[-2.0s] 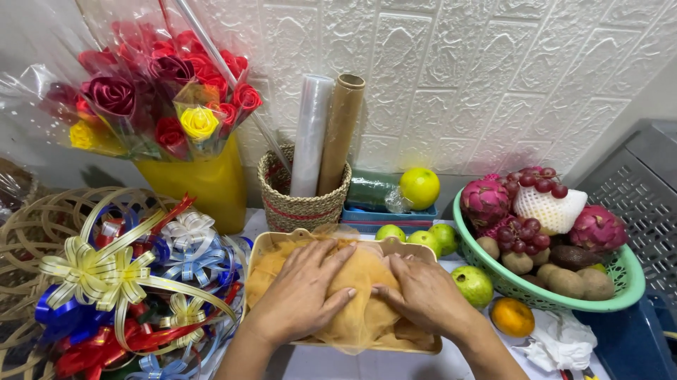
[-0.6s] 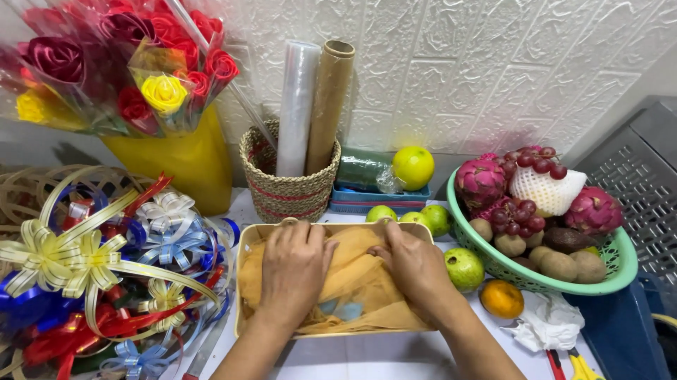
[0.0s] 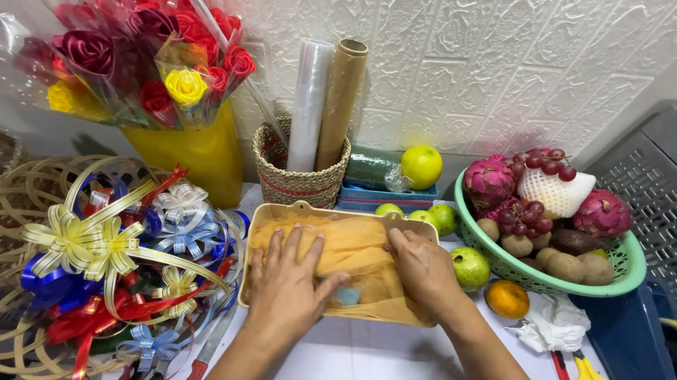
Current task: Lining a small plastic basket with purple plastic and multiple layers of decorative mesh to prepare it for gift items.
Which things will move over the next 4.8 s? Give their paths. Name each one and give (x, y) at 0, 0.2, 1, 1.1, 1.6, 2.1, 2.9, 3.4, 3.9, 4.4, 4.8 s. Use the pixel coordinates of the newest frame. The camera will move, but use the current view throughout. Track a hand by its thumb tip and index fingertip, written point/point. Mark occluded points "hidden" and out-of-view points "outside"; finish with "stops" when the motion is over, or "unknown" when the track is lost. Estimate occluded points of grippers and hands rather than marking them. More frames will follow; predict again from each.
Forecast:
orange mesh fabric: (347, 266) (344, 266) (340, 285) (338, 286) (339, 279) (345, 282) (348, 275) stops
cream rectangular plastic basket: (341, 267) (344, 267) (348, 290) (348, 291) (348, 282) (350, 287) (349, 279) stops
left hand: (344, 273)/(320, 234) (304, 249)/(301, 228) (306, 242)/(297, 250) (297, 260)/(289, 257) (281, 252)/(273, 263) (272, 250)/(279, 249) (297, 263)/(291, 239) (274, 278)/(287, 252) (307, 276)/(307, 238) (331, 283)/(311, 243) (336, 281)/(310, 245)
right hand: (388, 250)/(399, 253) (389, 249)/(400, 252) (367, 272)/(363, 250) (370, 268)/(367, 252) (382, 256)/(380, 248) (392, 248)/(387, 240) (404, 249)/(409, 240) (413, 245)/(414, 241) (419, 247)/(413, 241) (407, 253)/(406, 249) (408, 253)/(384, 221)

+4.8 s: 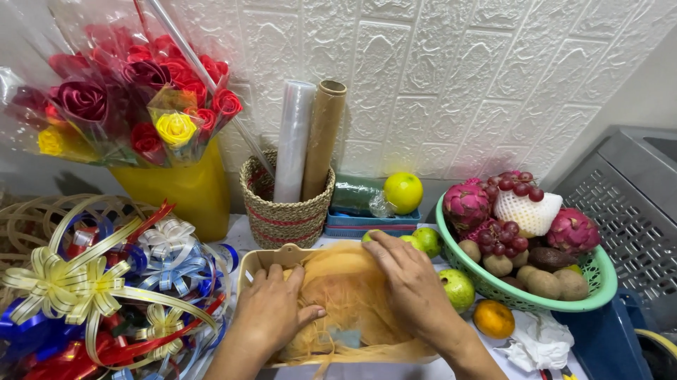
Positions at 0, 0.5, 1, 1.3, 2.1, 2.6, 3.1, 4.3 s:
left hand: (325, 310)/(299, 274) (324, 310)/(292, 261) (348, 316)/(337, 270) (347, 313)/(337, 268) (346, 310)/(337, 266) (344, 312)/(336, 256) (331, 315)/(315, 263) (297, 306)/(290, 259)
right hand: (394, 277)/(370, 246) (373, 290)/(362, 283) (397, 280)/(380, 260) (389, 289)/(382, 283) (362, 351)/(356, 354) (357, 343)/(353, 340) (359, 307)/(369, 264) (389, 355)/(378, 278)

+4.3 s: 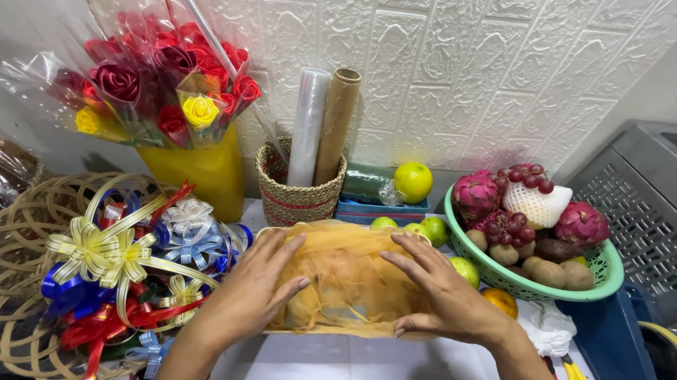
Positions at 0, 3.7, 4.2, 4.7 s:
right hand: (391, 329)/(383, 257) (395, 290)/(393, 259) (394, 290)/(392, 260) (400, 306)/(397, 258)

